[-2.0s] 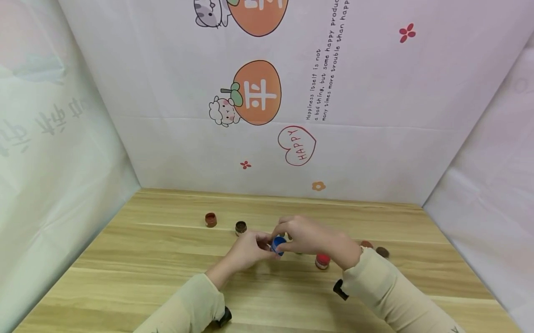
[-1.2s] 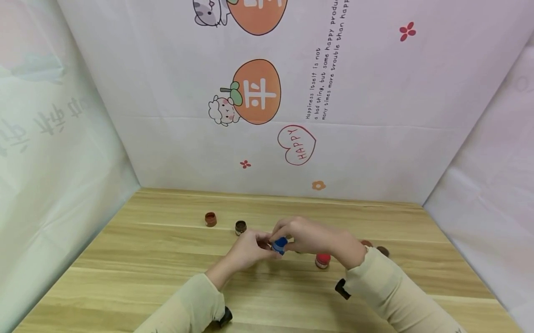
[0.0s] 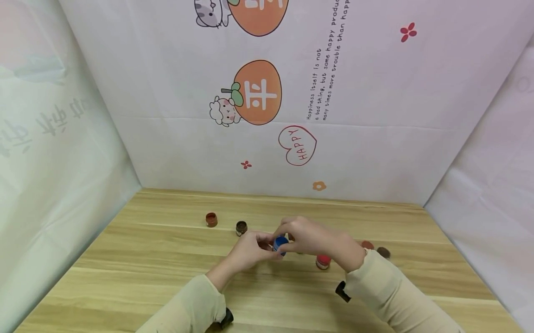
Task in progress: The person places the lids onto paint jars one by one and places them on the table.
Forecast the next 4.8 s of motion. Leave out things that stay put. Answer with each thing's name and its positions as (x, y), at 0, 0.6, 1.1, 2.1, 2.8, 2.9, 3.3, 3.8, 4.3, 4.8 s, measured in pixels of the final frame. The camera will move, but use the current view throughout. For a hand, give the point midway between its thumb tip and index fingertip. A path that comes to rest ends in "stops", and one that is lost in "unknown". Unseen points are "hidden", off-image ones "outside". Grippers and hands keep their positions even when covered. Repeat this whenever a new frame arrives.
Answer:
blue paint jar: (279, 248) (280, 248) (280, 248) (279, 248) (283, 249) (284, 250) (291, 258) (294, 267) stops
blue jar lid: (281, 241) (282, 241) (282, 241) (282, 242) (285, 242) (286, 243) (293, 252) (296, 261) stops
left hand: (287, 248) (288, 248) (287, 248) (285, 248) (277, 234) (271, 230) (260, 222) (250, 214) (249, 222) (248, 230)
right hand: (281, 247) (283, 246) (283, 247) (281, 246) (287, 246) (288, 247) (294, 256) (296, 266) stops

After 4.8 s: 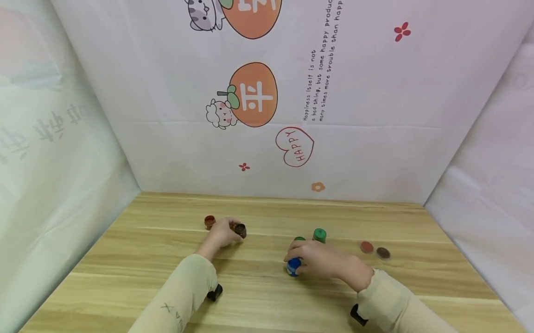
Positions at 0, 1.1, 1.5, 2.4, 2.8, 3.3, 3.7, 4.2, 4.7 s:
dark brown paint jar: (239, 230) (242, 229) (242, 234) (242, 239) (245, 240) (246, 242) (249, 242) (251, 242) (259, 245)
left hand: (246, 232) (249, 232) (250, 237) (250, 242) (252, 243) (255, 245) (255, 245) (258, 246) (266, 248)
right hand: (296, 268) (301, 261) (312, 255) (356, 240) (374, 243) (387, 251) (387, 254) (386, 251) (380, 249)

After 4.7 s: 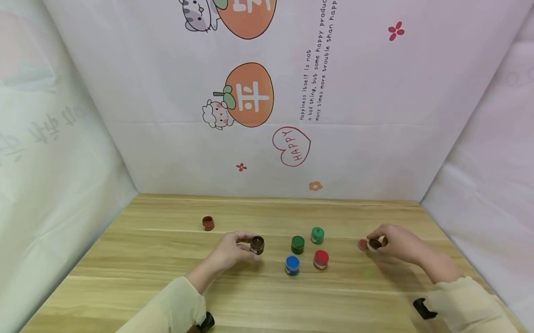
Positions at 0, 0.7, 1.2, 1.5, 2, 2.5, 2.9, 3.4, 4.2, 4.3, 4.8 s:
dark brown paint jar: (257, 245) (264, 246) (265, 247) (268, 247) (271, 248) (273, 248) (275, 249) stops
dark brown jar lid: (375, 243) (354, 237) (332, 231) (318, 229) (298, 232) (282, 239) (277, 243) (277, 243) stops
left hand: (264, 248) (272, 249) (273, 250) (275, 250) (279, 251) (281, 251) (283, 252) stops
right hand: (377, 246) (356, 239) (332, 233) (321, 233) (300, 236) (286, 243) (281, 246) stops

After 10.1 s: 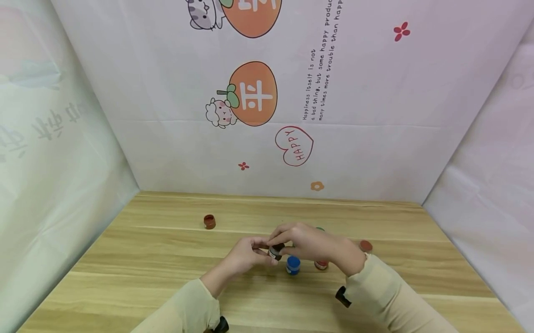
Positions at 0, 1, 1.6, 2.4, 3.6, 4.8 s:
dark brown paint jar: (275, 253) (269, 248) (268, 254) (271, 266) stops
dark brown jar lid: (278, 247) (272, 243) (270, 249) (272, 260) stops
left hand: (283, 254) (277, 249) (253, 236) (209, 213) (216, 222) (214, 220)
right hand: (278, 249) (273, 245) (272, 251) (274, 263) (288, 245) (353, 234)

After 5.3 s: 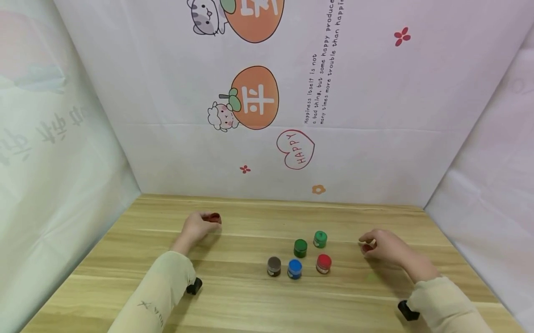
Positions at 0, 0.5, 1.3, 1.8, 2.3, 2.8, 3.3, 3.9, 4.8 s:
reddish-brown paint jar: (214, 219) (228, 219) (241, 225) (251, 229) (259, 235) (265, 240) (272, 247) (276, 248) (278, 249)
reddish-brown jar lid: (367, 248) (367, 247) (360, 238) (347, 233) (329, 228) (307, 228) (290, 236) (279, 244) (281, 246)
left hand: (222, 222) (235, 221) (249, 227) (258, 231) (265, 238) (272, 243) (277, 250) (284, 253) (287, 251)
right hand: (368, 248) (367, 252) (359, 243) (346, 236) (327, 231) (308, 232) (292, 241) (280, 250) (279, 249)

